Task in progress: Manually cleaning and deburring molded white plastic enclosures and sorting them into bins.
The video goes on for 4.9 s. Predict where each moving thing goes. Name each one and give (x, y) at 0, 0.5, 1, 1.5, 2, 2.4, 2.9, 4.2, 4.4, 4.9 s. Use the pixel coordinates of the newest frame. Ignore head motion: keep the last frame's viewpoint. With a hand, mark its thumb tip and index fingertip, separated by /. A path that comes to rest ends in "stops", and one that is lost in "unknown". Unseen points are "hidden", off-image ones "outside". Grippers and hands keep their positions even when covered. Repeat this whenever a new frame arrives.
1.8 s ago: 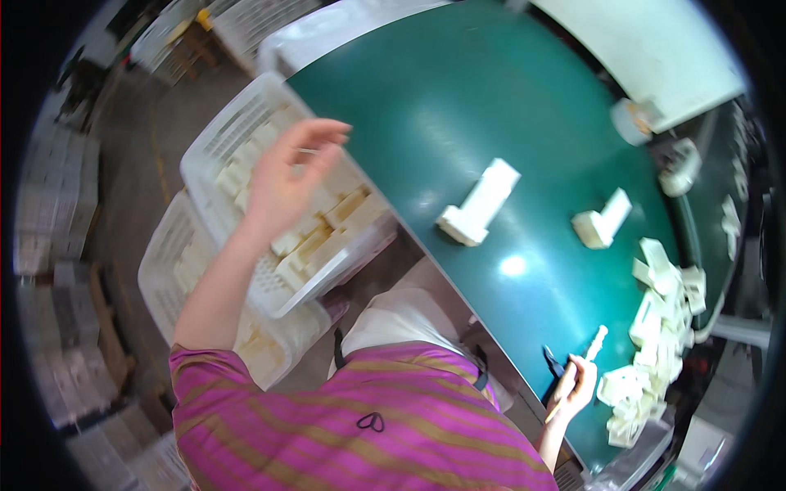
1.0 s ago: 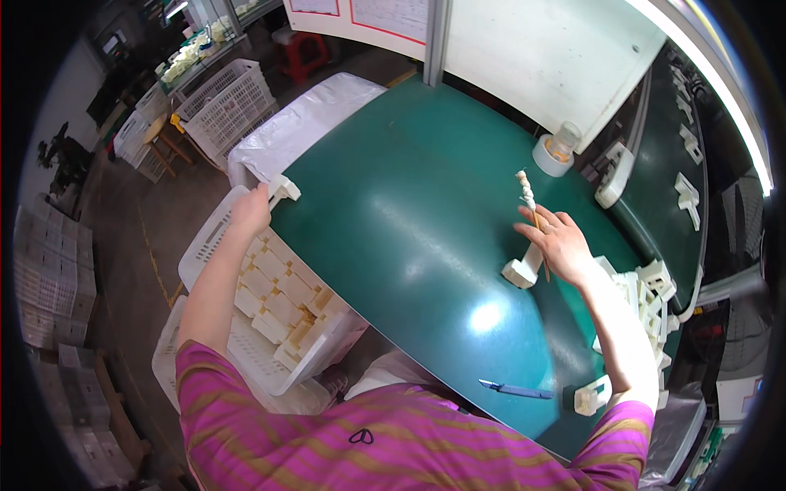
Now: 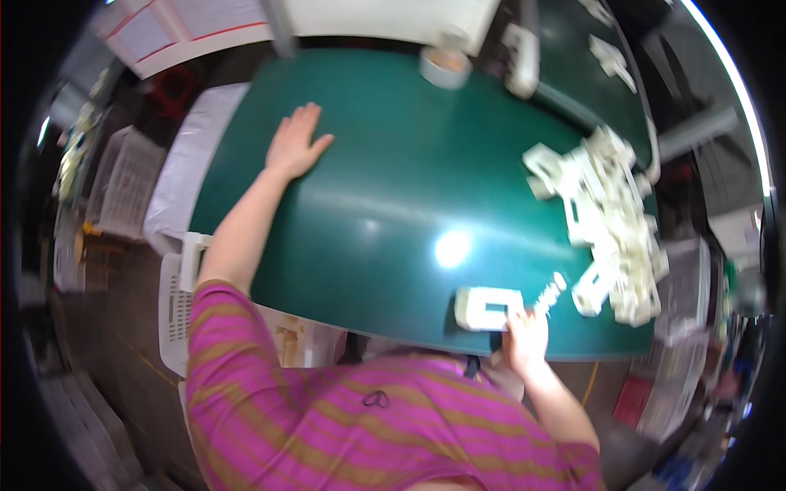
wooden swab stick with white cloth tip: (540, 309) (577, 244) (562, 319) (542, 266) (599, 320) (571, 361) (604, 323) (597, 391) (615, 380) (589, 337)
dark blue deburring knife: (514, 321) (514, 321) (514, 321) (514, 321) (548, 326) (572, 328) (600, 331) (581, 369) (605, 390) (598, 347)
white plastic enclosure: (488, 308) (536, 213) (524, 280) (238, 142) stops
white plastic enclosure: (594, 288) (594, 288) (594, 288) (594, 288) (592, 287) (518, 383) (542, 304) (559, 365) (557, 350) (543, 313)
left hand: (327, 139)/(316, 108) (467, 373)/(484, 330) (533, 300)/(528, 278) (226, 157)/(220, 145) (317, 139)/(316, 105) (512, 386)/(528, 365) (547, 305)/(551, 292) (572, 367)/(572, 350) (574, 345)/(571, 339) (555, 318)/(556, 300)
right hand: (507, 327)/(511, 320) (555, 253)/(562, 249) (538, 328)/(545, 321) (528, 283)/(525, 271) (584, 310)/(605, 294) (561, 394)/(558, 386) (592, 320)/(587, 314) (586, 383)/(596, 372) (629, 382)/(613, 362) (607, 321)/(593, 338)

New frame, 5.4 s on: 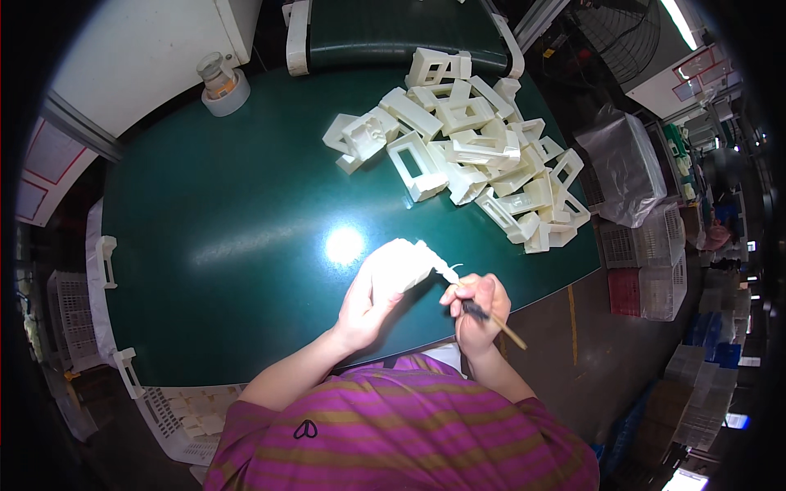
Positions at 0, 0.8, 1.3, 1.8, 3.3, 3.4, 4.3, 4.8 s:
wooden swab stick with white cloth tip: (472, 298) (470, 275) (465, 263) (407, 311) (351, 273) (352, 273) (475, 44) (459, 3)
dark blue deburring knife: (475, 311) (496, 276) (488, 271) (433, 311) (376, 262) (377, 262) (467, 33) outside
white plastic enclosure: (400, 270) (402, 278) (364, 250) (315, 266) (137, 372) (137, 369) (131, 349) (131, 349)
white plastic enclosure: outside outside outside outside outside outside outside (422, 4)
left hand: (402, 294)/(388, 249) (406, 296)/(409, 261) (336, 240)/(368, 216) (313, 245)/(334, 222) (159, 391)/(132, 379) (157, 390)/(131, 377) (299, 296)/(303, 269) (370, 278)/(377, 259)
right hand: (481, 285)/(457, 297) (487, 247)/(466, 280) (495, 244)/(468, 269) (422, 287)/(407, 312) (361, 245)/(355, 271) (361, 245)/(355, 271) (442, 36)/(441, 46) (436, 5)/(441, 4)

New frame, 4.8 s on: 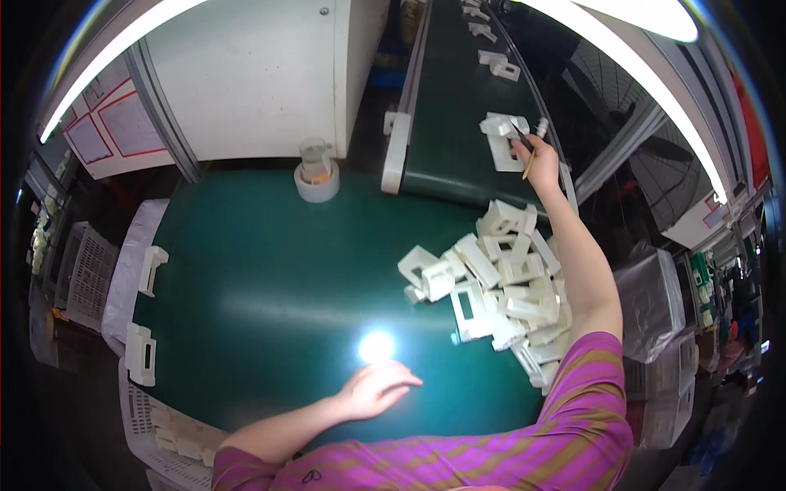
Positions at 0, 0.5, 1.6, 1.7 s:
wooden swab stick with white cloth tip: (534, 149) (518, 438) (505, 401) (495, 392)
dark blue deburring knife: (523, 140) (507, 424) (517, 405) (508, 398)
white plastic enclosure: (505, 146) (453, 441) (429, 397) (422, 392)
left hand: (407, 389)/(418, 375) (451, 427)/(465, 413) (423, 406)/(440, 380) (414, 406)/(429, 370)
right hand: (515, 148)/(519, 146) (491, 435)/(507, 411) (529, 394)/(508, 401) (516, 382)/(494, 393)

